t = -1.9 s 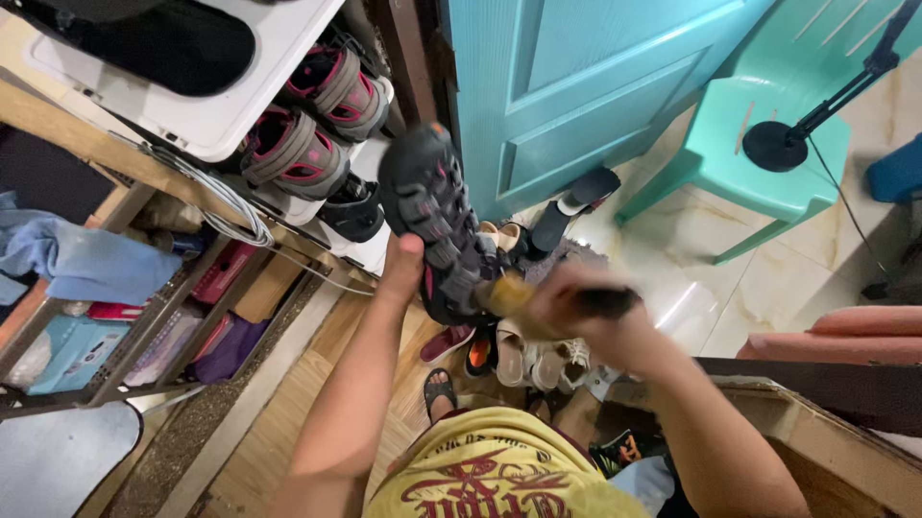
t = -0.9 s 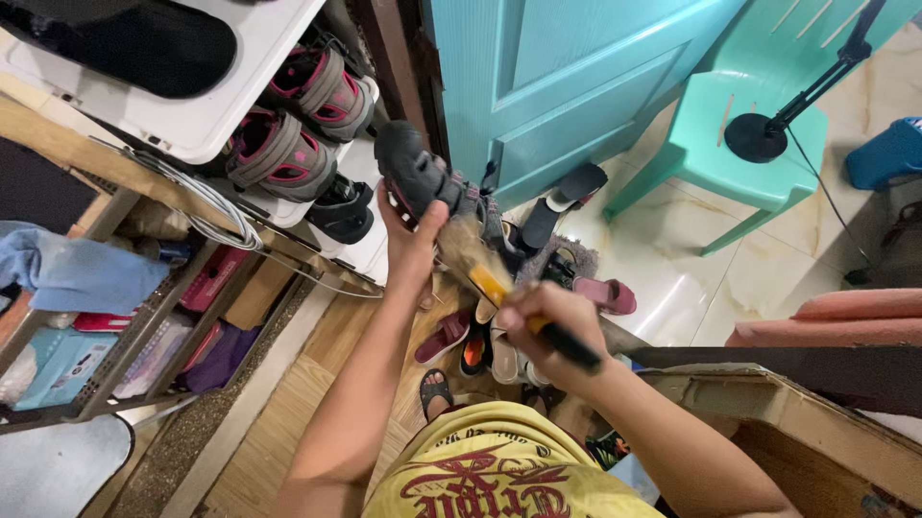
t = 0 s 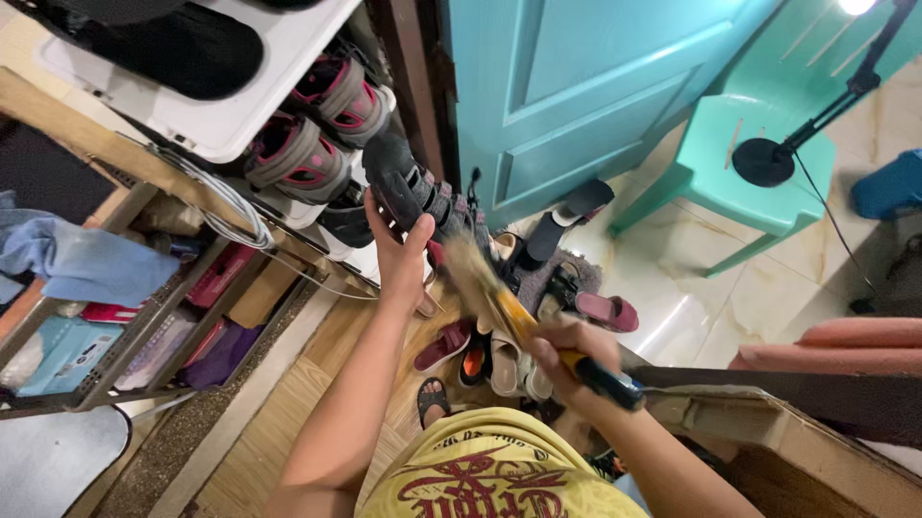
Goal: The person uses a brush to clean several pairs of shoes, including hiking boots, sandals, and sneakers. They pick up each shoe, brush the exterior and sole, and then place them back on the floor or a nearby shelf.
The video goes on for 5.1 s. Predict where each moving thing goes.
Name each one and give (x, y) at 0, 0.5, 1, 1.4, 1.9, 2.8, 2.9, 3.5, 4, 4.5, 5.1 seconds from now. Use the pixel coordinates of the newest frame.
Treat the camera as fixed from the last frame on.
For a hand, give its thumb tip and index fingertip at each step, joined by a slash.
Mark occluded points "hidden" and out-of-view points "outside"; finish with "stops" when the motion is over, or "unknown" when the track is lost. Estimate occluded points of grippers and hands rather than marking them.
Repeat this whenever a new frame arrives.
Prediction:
paintbrush with yellow and black handle: (511, 309) (511, 327) (504, 334) (518, 289) (531, 302) (584, 302) (580, 303) (581, 365) (609, 340) (617, 344) (578, 327)
black and grey hiking sandal: (421, 204) (436, 220) (435, 223) (434, 235) (429, 229) (453, 262) (457, 268) (460, 253) (462, 255) (456, 246) (452, 237)
left hand: (426, 219)/(372, 187) (439, 243)/(392, 190) (436, 258)/(386, 187) (453, 259)/(399, 187) (442, 256)/(389, 190) (403, 221)/(443, 227) (434, 243)/(442, 220) (430, 229)/(448, 219) (426, 226)/(452, 223) (416, 222)/(445, 211) (414, 226)/(434, 206)
right hand: (532, 339)/(541, 340) (534, 354)/(550, 356) (532, 374)/(545, 378) (548, 338)/(548, 348) (559, 346)/(574, 352) (634, 317)/(633, 309) (608, 308)/(609, 304) (615, 345)/(612, 347) (635, 326)/(638, 328) (646, 343)/(648, 347) (597, 336)/(601, 340)

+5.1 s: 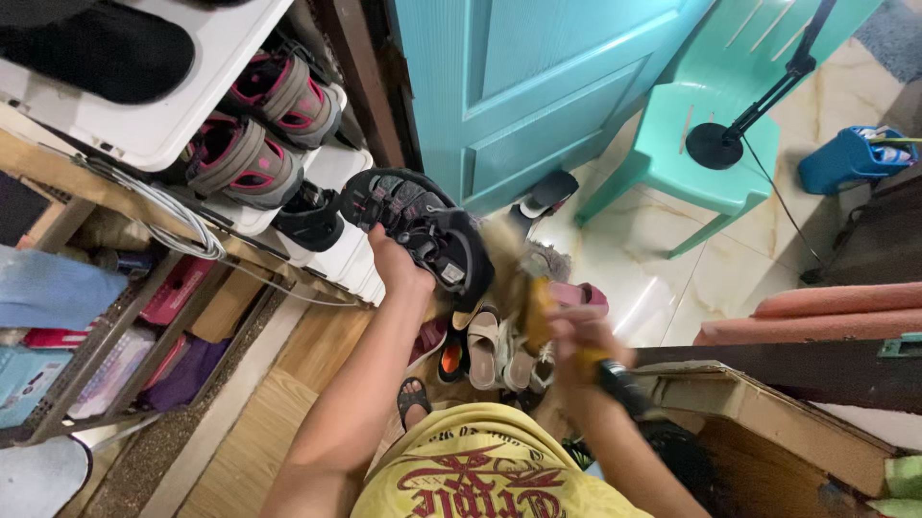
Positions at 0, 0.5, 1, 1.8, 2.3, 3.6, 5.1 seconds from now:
paintbrush with yellow and black handle: (542, 314) (517, 344) (547, 351) (543, 342) (545, 305) (530, 282) (542, 287)
black and grey hiking sandal: (418, 233) (417, 240) (408, 240) (421, 266) (417, 266) (407, 267) (400, 261)
left hand: (377, 223)/(398, 203) (368, 232)/(386, 209) (345, 227)/(367, 201) (387, 241)/(402, 227) (394, 245)/(388, 209) (400, 239)/(377, 206) (365, 243)/(362, 214)
right hand: (560, 321)/(565, 325) (536, 334)/(541, 336) (550, 327)/(554, 327) (536, 327)/(551, 328) (564, 297)/(573, 302) (536, 292)/(544, 288) (569, 280)/(579, 289)

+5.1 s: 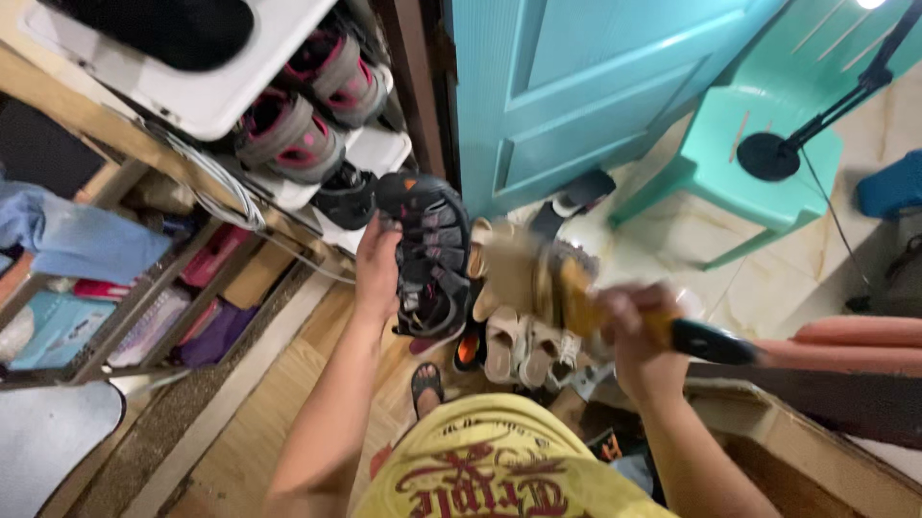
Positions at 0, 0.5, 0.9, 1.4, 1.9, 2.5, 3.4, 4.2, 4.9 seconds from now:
paintbrush with yellow and black handle: (576, 298) (575, 271) (540, 351) (483, 306) hidden hidden hidden (539, 329) (531, 301)
black and grey hiking sandal: (429, 255) (414, 235) (400, 239) (422, 222) (405, 153) (394, 154) (361, 144) (381, 155) (381, 155)
black and grey hiking sandal: (344, 199) (344, 199) (344, 199) (344, 199) (324, 162) (322, 175) (329, 171) (345, 203) (345, 203)
left hand: (396, 234)/(395, 203) (379, 217)/(375, 190) (359, 213)/(365, 195) (383, 205)/(386, 204) (378, 199)/(351, 171) (358, 227)/(333, 205) (354, 209)/(320, 176) (454, 329)/(463, 298) (484, 322)/(487, 297)
right hand: (606, 294)/(615, 304) (605, 277)/(613, 285) (526, 340)/(536, 337) (480, 321)/(461, 262) (454, 216)/(462, 192) (431, 208)/(437, 184) (366, 171)/(367, 128) (534, 332)/(540, 318) (524, 302)/(533, 306)

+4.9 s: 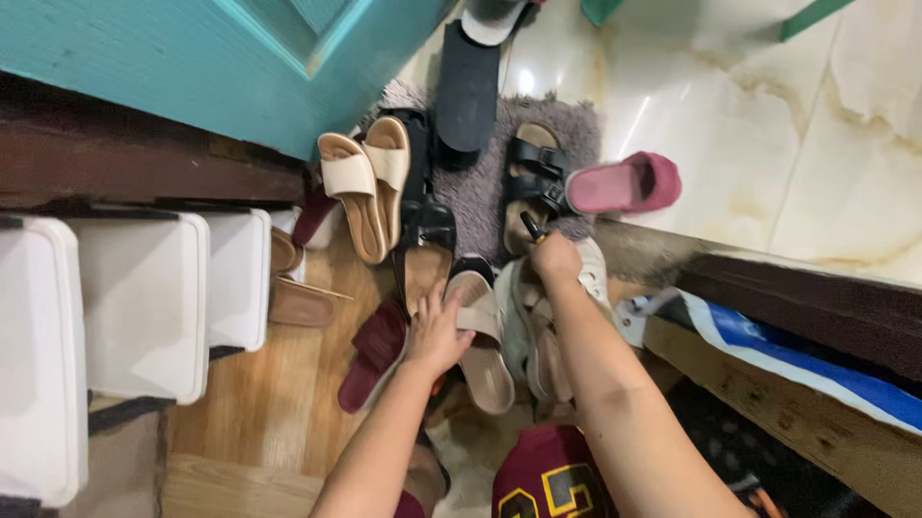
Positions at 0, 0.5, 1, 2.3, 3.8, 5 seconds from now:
paintbrush with yellow and black handle: (539, 236) (541, 227) (537, 368) hidden hidden hidden
tan sandal with two black buckle straps: (532, 184) (538, 182) (457, 517) hidden hidden hidden
left hand: (470, 335)/(456, 287) (478, 320)/(465, 274) (445, 320)/(501, 320) unknown
right hand: (528, 245)/(546, 241) (542, 237)/(544, 231) (537, 372)/(543, 357) unknown

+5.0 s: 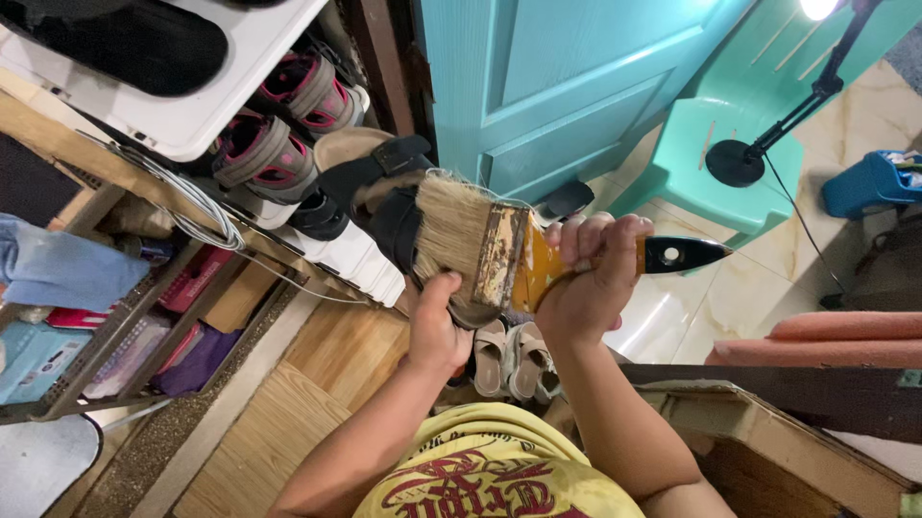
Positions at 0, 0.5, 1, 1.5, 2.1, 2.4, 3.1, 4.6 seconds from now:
paintbrush with yellow and black handle: (536, 259) (534, 239) (523, 231) (495, 295) (503, 252) (543, 225) (491, 265) (538, 222)
tan sandal with two black buckle straps: (392, 209) (396, 210) (390, 190) (425, 202) (443, 209) (425, 248) (452, 241) (403, 235)
left hand: (453, 280)/(446, 244) (467, 278)/(449, 241) (453, 267)/(434, 218) (375, 240)/(458, 244) (390, 233)/(443, 239) (384, 258)/(419, 266) (409, 278)/(427, 262) (356, 264)/(398, 263)
right hand: (638, 218)/(617, 236) (630, 196)/(610, 212) (570, 210)/(566, 216) (498, 297)/(501, 273) (492, 266)/(496, 243) (502, 258)/(510, 240) (494, 279)/(489, 254) (513, 239)/(526, 215)

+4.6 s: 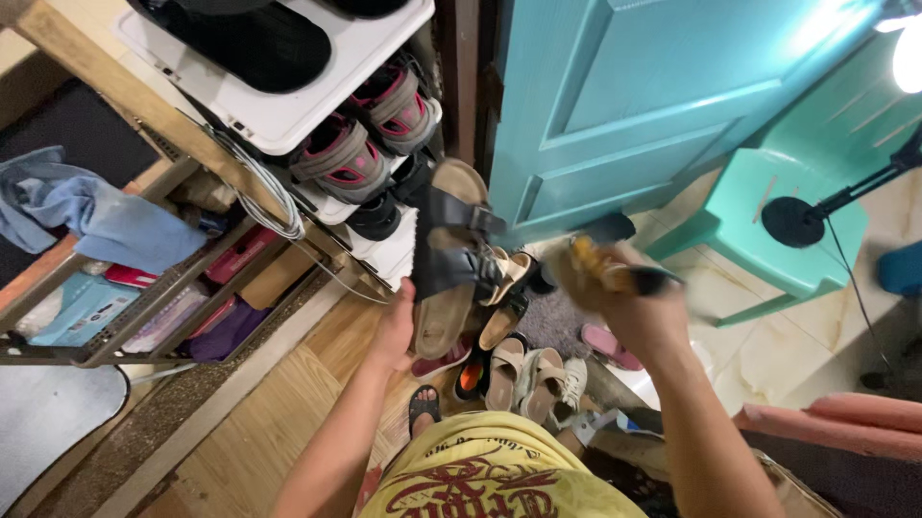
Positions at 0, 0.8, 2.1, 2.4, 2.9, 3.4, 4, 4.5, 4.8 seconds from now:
paintbrush with yellow and black handle: (594, 268) (514, 310) (476, 200) (447, 118) (429, 81) (428, 78) (420, 55) (600, 288) (597, 357)
tan sandal with two black buckle straps: (451, 256) (459, 235) (425, 89) (416, 48) (393, 23) (393, 18) (381, 15) (343, 40) hidden
left hand: (403, 279)/(441, 282) (421, 263)/(460, 273) (362, 102)/(433, 71) (372, 58)/(421, 44) (394, 78)/(360, 23) (406, 67)/(382, 20) (401, 63)/outside (487, 306)/(477, 305) (478, 342)/(479, 338)
right hand: (567, 281)/(582, 259) (506, 332)/(504, 301) (473, 232)/(463, 142) (451, 151)/(440, 51) (456, 116)/(420, 3) (448, 107)/(410, 18) (433, 79)/(414, 4) (585, 285)/(593, 274) (592, 355)/(598, 342)

